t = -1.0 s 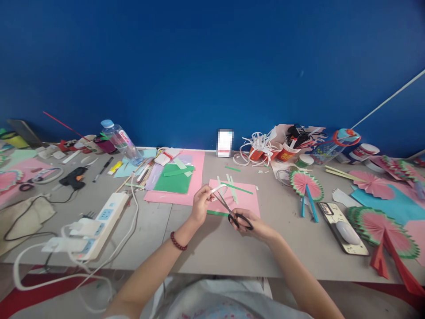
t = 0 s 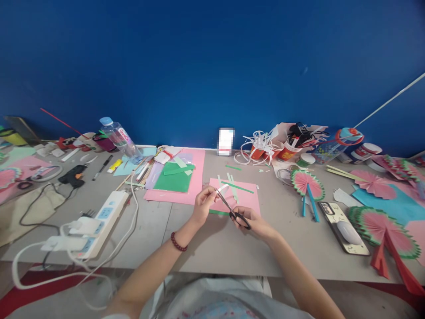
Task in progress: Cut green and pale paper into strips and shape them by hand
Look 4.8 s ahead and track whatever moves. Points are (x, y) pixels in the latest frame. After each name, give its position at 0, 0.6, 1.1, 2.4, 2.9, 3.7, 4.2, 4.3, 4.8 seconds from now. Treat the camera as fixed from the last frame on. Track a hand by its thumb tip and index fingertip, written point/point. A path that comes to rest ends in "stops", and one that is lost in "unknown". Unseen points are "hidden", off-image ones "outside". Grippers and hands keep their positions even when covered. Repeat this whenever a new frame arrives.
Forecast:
black-handled scissors: (233, 212) (233, 213) (233, 213) (232, 212) (232, 212) (249, 196) (245, 199) (250, 196) (266, 178)
short pale-backed green paper strip: (220, 189) (221, 190) (221, 190) (222, 189) (222, 190) (225, 195) (227, 201) (224, 198) (225, 196)
left hand: (216, 192)/(215, 201) (216, 192)/(216, 202) (218, 193)/(216, 202) (217, 193)/(216, 202) (217, 193)/(216, 202) (222, 197)/(222, 204) (227, 202)/(226, 210) (225, 199)/(225, 206) (226, 198)/(227, 200)
right hand: (235, 218)/(234, 220) (234, 219)/(235, 220) (233, 218)/(236, 220) (233, 218)/(236, 220) (233, 217)/(236, 218) (242, 205)/(246, 201) (242, 205)/(248, 201) (247, 200)/(252, 196) (264, 180)/(265, 179)

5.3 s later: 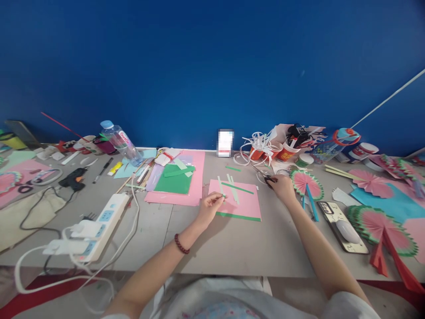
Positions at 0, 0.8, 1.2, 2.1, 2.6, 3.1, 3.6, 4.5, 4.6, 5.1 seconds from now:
right hand: (268, 180)/(268, 179) (267, 180)/(266, 181) (240, 193)/(235, 192) (232, 203)/(227, 207) (232, 203)/(228, 204) (232, 203)/(228, 205) (233, 202)/(230, 204) (236, 197)/(234, 200) (237, 197)/(235, 199) (232, 202)/(227, 203)

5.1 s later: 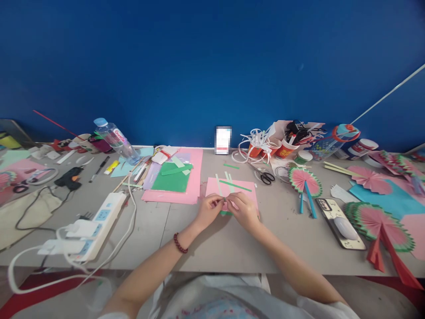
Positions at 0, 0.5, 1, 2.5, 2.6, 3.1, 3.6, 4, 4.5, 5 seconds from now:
short pale-backed green paper strip: (225, 199) (225, 198) (224, 199) (231, 207) (231, 207) (232, 207) (242, 224) (258, 218) stops
left hand: (223, 200)/(225, 204) (224, 199)/(227, 202) (224, 200)/(227, 203) (231, 206)/(230, 213) (231, 207)/(229, 214) (231, 209)/(234, 212) (238, 225)/(244, 228) (252, 234)/(257, 231) stops
right hand: (230, 200)/(225, 201) (238, 189)/(237, 192) (266, 142)/(263, 144) (232, 205)/(230, 205) (232, 207)/(230, 207) (235, 203)/(236, 204) (260, 212)/(258, 210) (264, 216)/(261, 205) (266, 216)/(257, 205) (267, 216)/(257, 206)

